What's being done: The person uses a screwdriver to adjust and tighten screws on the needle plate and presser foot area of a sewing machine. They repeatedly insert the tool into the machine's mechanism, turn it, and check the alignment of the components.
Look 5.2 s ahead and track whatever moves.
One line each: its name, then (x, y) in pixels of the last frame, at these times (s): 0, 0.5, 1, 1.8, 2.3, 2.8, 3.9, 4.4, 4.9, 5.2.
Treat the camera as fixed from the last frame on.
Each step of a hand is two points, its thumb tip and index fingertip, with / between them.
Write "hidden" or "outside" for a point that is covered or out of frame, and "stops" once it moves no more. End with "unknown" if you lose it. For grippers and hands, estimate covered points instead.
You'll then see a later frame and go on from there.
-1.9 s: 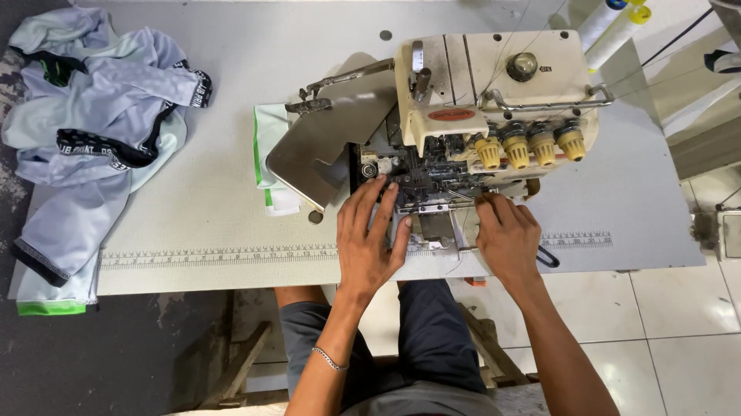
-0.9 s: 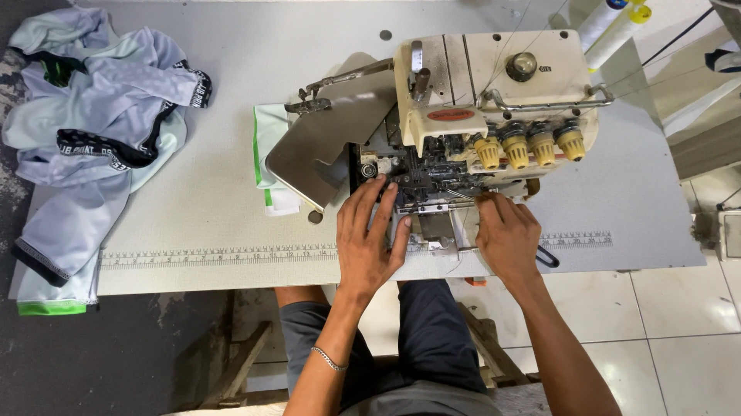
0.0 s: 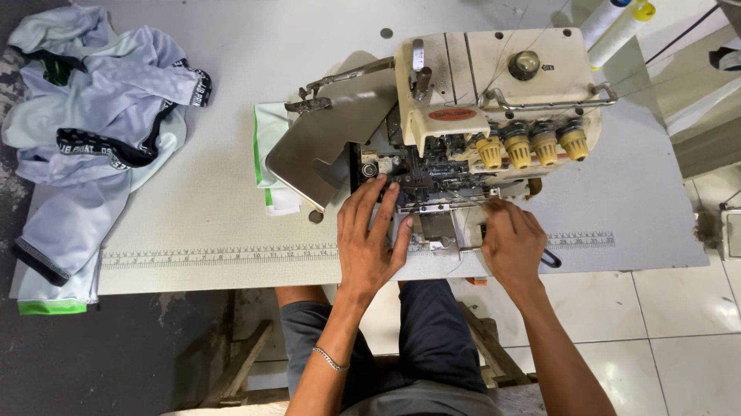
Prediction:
metal tweezers: (476, 205) (487, 220) (485, 239) (481, 227) (484, 218) (462, 204) stops
left hand: (409, 215)/(398, 185) (452, 211)/(442, 197) (447, 202)/(452, 197) (455, 203)/(457, 197) (391, 223)/(428, 211) (385, 233)/(406, 238) (384, 235)/(404, 241) (381, 233)/(395, 237) (396, 210)/(401, 186) (396, 211)/(401, 188)
right hand: (493, 212)/(487, 210) (509, 225)/(504, 229) (493, 248)/(500, 235) (502, 235)/(492, 226) (504, 226)/(497, 224) (475, 218)/(469, 219) (478, 224)/(471, 223) (477, 222)/(469, 219) stops

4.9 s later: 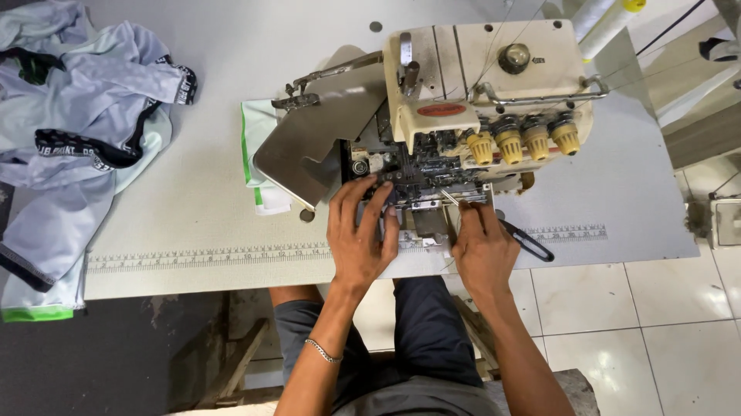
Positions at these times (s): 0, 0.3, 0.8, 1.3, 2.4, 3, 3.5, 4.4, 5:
metal tweezers: (454, 200) (454, 199) (453, 198) (451, 197) (452, 198) (455, 201) (448, 197) (451, 229) (450, 241)
left hand: (388, 206)/(392, 182) (388, 207)/(392, 183) (387, 207)/(391, 183) (387, 207)/(391, 183) (387, 206)/(391, 183) (387, 205)/(391, 184) (387, 205)/(392, 183) (410, 216)/(407, 196) (422, 220)/(420, 217)
right hand: (469, 215)/(461, 210) (470, 216)/(462, 210) (471, 216)/(460, 210) (470, 215)/(459, 209) (467, 210)/(461, 208) (472, 214)/(464, 206) (468, 211)/(459, 204) (471, 241)/(457, 238) (469, 256)/(462, 250)

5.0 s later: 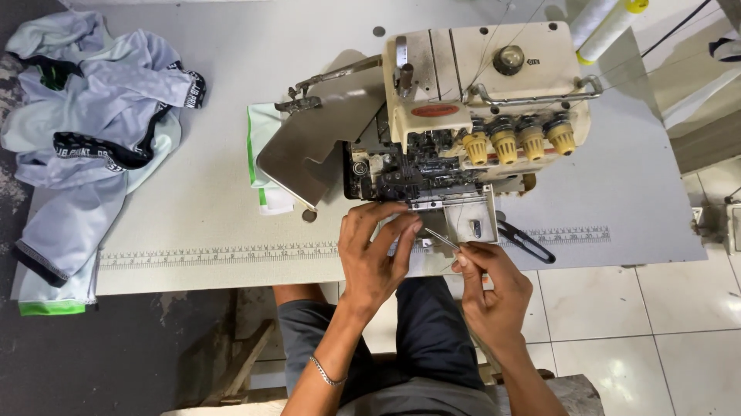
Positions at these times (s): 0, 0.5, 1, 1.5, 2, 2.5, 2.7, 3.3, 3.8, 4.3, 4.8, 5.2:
metal tweezers: (447, 242) (449, 241) (450, 187) (453, 190) (452, 188) (654, 290) (598, 240) (497, 226) (476, 213) (469, 205) (478, 204) (456, 194)
left hand: (417, 220)/(416, 217) (427, 221)/(429, 214) (423, 223)/(431, 218) (428, 225)/(433, 220) (423, 220)/(430, 214) (414, 215)/(419, 207) (416, 211)/(422, 204) (425, 196)/(428, 198) (432, 178)/(447, 183) (436, 183)/(453, 187) (406, 196)/(426, 178) (419, 210)/(409, 187)
right hand: (465, 256)/(458, 251) (465, 254)/(458, 247) (461, 193)/(462, 196) (471, 199)/(463, 197) (469, 200)/(462, 197) (653, 291)/(667, 279) (629, 268)/(628, 256) (494, 239)/(500, 222) (479, 217)/(486, 205) (488, 212)/(481, 208) (497, 211)/(489, 211) (476, 204)/(467, 200)

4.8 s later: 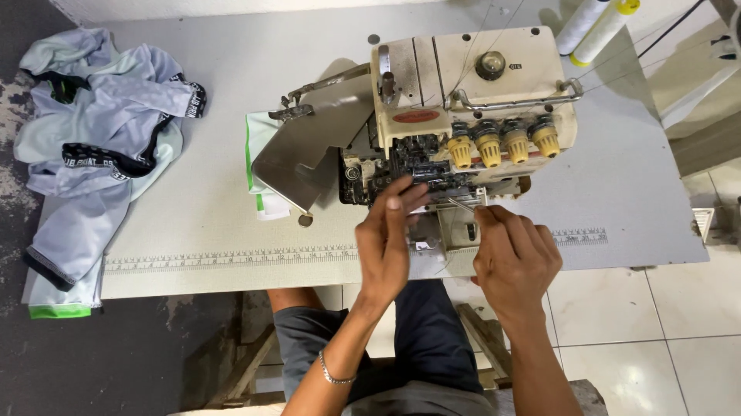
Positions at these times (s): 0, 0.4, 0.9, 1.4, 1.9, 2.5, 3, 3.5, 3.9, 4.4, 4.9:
metal tweezers: (465, 207) (446, 197) (444, 200) (442, 203) (446, 199) (440, 208) stops
left hand: (392, 200)/(413, 182) (407, 214)/(397, 191) (403, 214)/(395, 189) stops
right hand: (484, 214)/(476, 214) (465, 207)/(457, 204) (458, 207)/(451, 204) (451, 209)/(449, 208) (450, 203)/(444, 201) (443, 214)/(437, 215) (441, 213)/(437, 213) (440, 212)/(436, 211) (438, 210)/(434, 209) stops

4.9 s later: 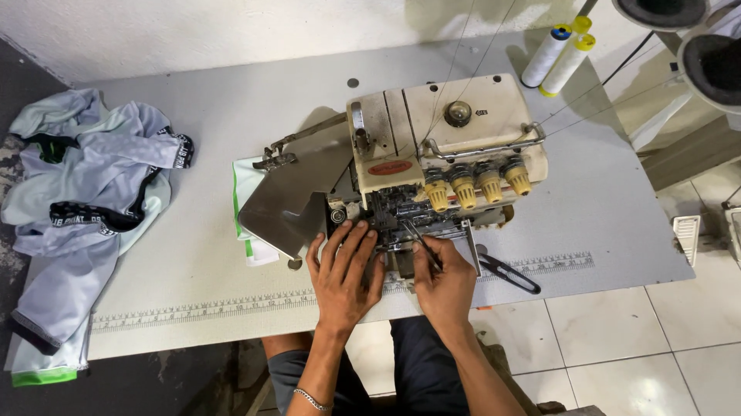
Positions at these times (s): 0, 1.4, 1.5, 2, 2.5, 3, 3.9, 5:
metal tweezers: (420, 240) (414, 235) (414, 236) (413, 232) (416, 231) (424, 275) (432, 291) (459, 259)
left hand: (381, 252)/(378, 232) (380, 251)/(378, 231) (380, 251)/(378, 232) (379, 251)/(379, 231) (381, 253)/(379, 233) (399, 250)/(396, 237) (374, 265)/(382, 266) (372, 345)/(372, 339)
right hand: (418, 247)/(421, 242) (419, 246)/(420, 247) (418, 245)/(420, 245) (417, 243)/(420, 240) (424, 245)/(423, 243) (439, 290)/(437, 282) (436, 308)/(438, 299) (435, 248)/(442, 273)

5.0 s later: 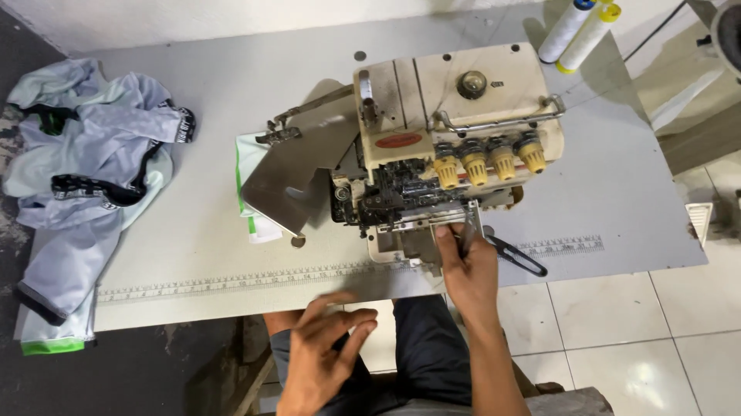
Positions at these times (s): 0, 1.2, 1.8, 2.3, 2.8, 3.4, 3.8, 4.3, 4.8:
metal tweezers: (465, 239) (423, 205) (442, 230) (491, 240) hidden hidden hidden hidden hidden
left hand: (375, 323)/(375, 317) (367, 263)/(364, 244) (410, 206)/(408, 213) (423, 217)/(419, 228) (472, 332)/(469, 292) (395, 242)/(380, 209) (395, 240)/(379, 209) (388, 236)/(378, 209) (372, 263)/(345, 213)
right hand: (442, 227)/(448, 253) (434, 216)/(432, 218) (444, 237)/(441, 235) (499, 256)/(493, 247) (555, 125)/(543, 127) (549, 125)/(543, 136) (555, 108)/(553, 138) (552, 125)/(561, 132) (582, 112)/(570, 137)

